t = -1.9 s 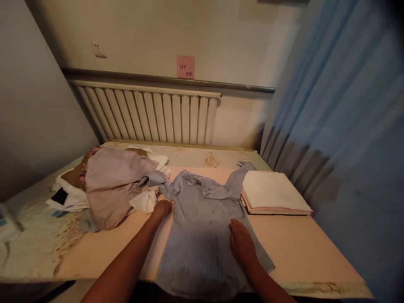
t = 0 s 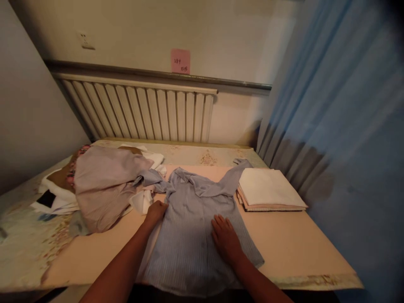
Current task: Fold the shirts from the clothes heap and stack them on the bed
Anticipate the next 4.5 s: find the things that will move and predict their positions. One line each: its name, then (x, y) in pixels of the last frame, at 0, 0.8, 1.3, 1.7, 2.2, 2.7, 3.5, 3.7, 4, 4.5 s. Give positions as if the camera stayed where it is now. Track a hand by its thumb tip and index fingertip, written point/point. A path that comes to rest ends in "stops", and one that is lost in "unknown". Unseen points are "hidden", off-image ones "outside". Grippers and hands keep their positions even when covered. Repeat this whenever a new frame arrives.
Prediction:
left hand: (166, 204)/(164, 209) (155, 250)/(155, 249) (151, 263)/(151, 258) (156, 248)/(154, 250) (154, 255)/(154, 253) (162, 220)/(162, 213) (176, 218)/(176, 208) stops

